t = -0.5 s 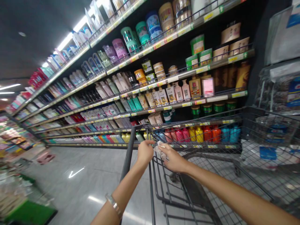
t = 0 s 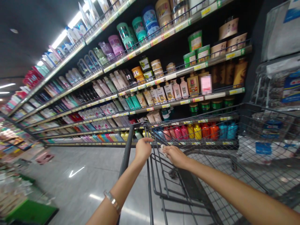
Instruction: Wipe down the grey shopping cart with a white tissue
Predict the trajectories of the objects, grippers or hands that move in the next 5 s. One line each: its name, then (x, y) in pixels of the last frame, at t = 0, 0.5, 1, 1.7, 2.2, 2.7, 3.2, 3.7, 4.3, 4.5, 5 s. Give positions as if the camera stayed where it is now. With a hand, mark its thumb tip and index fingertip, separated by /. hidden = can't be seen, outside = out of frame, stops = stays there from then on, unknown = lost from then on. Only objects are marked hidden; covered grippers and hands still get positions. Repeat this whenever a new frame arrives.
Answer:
white tissue: (163, 149) (172, 143) (166, 152) (180, 165) (164, 155) (164, 162) (163, 163) (177, 170) (177, 172) (173, 173) (171, 169)
right hand: (167, 154)/(162, 157) (175, 147)/(169, 140) (171, 156)/(162, 153) (180, 165)/(180, 167) (166, 159)/(162, 158) (168, 171)/(157, 166) (172, 168)/(161, 170) (181, 173)/(173, 166) (181, 173)/(179, 174) (175, 173)/(171, 175) (173, 173)/(169, 170)

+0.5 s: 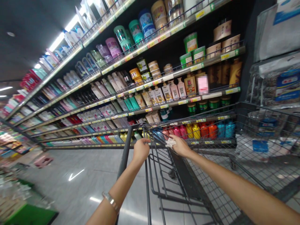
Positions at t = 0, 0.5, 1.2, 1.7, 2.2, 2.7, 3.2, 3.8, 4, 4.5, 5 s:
white tissue: (170, 143) (165, 152) (179, 165) (162, 155) (162, 162) (161, 163) (176, 170) (176, 172) (171, 173) (169, 169) (165, 166)
grey shopping cart: (198, 166) (199, 167) (200, 169) (200, 170) (200, 169) (202, 169) stops
right hand: (173, 147)/(167, 140) (170, 156)/(160, 154) (179, 165)/(178, 167) (164, 159)/(161, 158) (166, 171)/(155, 166) (170, 168)/(160, 170) (179, 172)/(172, 166) (180, 172)/(178, 174) (174, 173)/(170, 174) (171, 172)/(168, 169) (169, 166)/(171, 165)

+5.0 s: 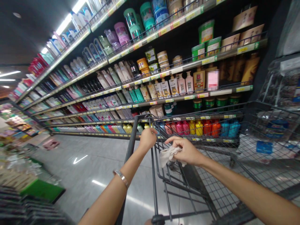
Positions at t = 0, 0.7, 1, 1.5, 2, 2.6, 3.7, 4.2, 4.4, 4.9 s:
white tissue: (169, 155) (167, 155) (169, 162) (180, 167) (186, 177) (180, 174) (184, 180) (187, 181) (197, 188) (182, 188)
grey shopping cart: (205, 162) (205, 162) (204, 162) (205, 163) (207, 171) (209, 174) (208, 167) (209, 168) stops
left hand: (152, 136)/(157, 134) (152, 136)/(157, 134) (152, 136)/(157, 134) (152, 134)/(152, 130) (172, 174)/(163, 156) (170, 171)/(167, 162) (160, 162)/(164, 158) stops
right hand: (172, 156)/(175, 155) (170, 158)/(161, 156) (174, 164)/(166, 163) (183, 169)/(179, 161) (182, 179)/(184, 177) (182, 178)/(179, 176) (190, 185)/(183, 184) (195, 186)/(189, 186) (197, 194)/(195, 191) (183, 197)/(178, 191)

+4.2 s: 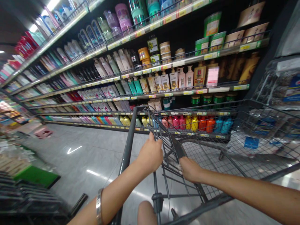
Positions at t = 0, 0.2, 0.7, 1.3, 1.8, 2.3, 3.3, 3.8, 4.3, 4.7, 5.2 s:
white tissue: (180, 167) (189, 174) (176, 171) (169, 164) (174, 179) (178, 182) (177, 141) (177, 154) (175, 163) (172, 172) (169, 154)
left hand: (158, 149)/(161, 145) (158, 148)/(161, 144) (158, 147)/(161, 145) (162, 137)/(161, 144) (163, 144)/(160, 141) (162, 154)/(161, 143) (159, 156)/(161, 145) (157, 154)/(161, 143) (151, 157)/(160, 139) (139, 169)/(149, 151) (137, 159)/(138, 147)
right hand: (187, 172)/(182, 172) (189, 179)/(187, 176) (177, 178)/(173, 174) (172, 171)/(166, 160) (182, 182)/(169, 181) (183, 183)/(177, 181) (178, 144)/(175, 140) (180, 163)/(177, 164) (180, 174)/(175, 172) (177, 184)/(169, 180) (172, 157)/(166, 151)

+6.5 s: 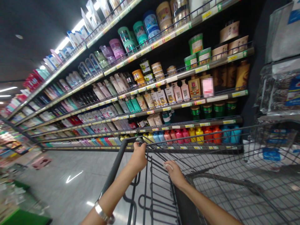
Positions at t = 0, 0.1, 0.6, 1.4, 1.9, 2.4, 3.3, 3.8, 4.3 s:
white tissue: (167, 166) (165, 165) (151, 155) (166, 162) (156, 152) (161, 155) (157, 147) (153, 150) (168, 160)
left hand: (140, 159)/(145, 145) (140, 158)/(143, 143) (141, 159)/(147, 147) (143, 159)/(151, 147) (146, 158)/(153, 149) (145, 159)/(153, 149) (146, 156)/(153, 147) stops
right hand: (167, 167)/(164, 166) (165, 165)/(162, 164) (154, 155)/(150, 158) (170, 163)/(165, 165) (156, 151)/(151, 150) (163, 158)/(160, 162) (159, 148)/(155, 145) (156, 153)/(150, 154) (170, 163)/(166, 166)

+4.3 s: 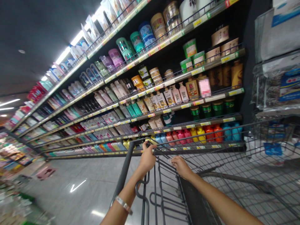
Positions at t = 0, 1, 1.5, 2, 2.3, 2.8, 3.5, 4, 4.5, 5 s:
white tissue: (172, 161) (147, 135) (157, 138) (164, 140) (165, 138) (164, 137) (165, 140) (191, 135) (189, 137) (186, 140)
grey shopping cart: (205, 182) (207, 179) (210, 180) (212, 181) (210, 181) (209, 179) (210, 179) (213, 180) (211, 180) (215, 183)
left hand: (150, 159)/(156, 148) (156, 153)/(149, 139) (156, 153)/(151, 138) (156, 152)/(151, 138) (156, 153)/(152, 138) (157, 152)/(152, 139) (156, 153)/(152, 138) (156, 152)/(152, 137) (161, 154)/(166, 152) (161, 154)/(165, 152)
right hand: (174, 164)/(170, 167) (150, 137)/(145, 137) (161, 140)/(156, 140) (170, 142)/(166, 143) (168, 137)/(166, 139) (164, 137)/(162, 136) (164, 141)/(165, 143) (190, 133)/(191, 137) (168, 142)/(164, 143) (193, 144)/(182, 138)

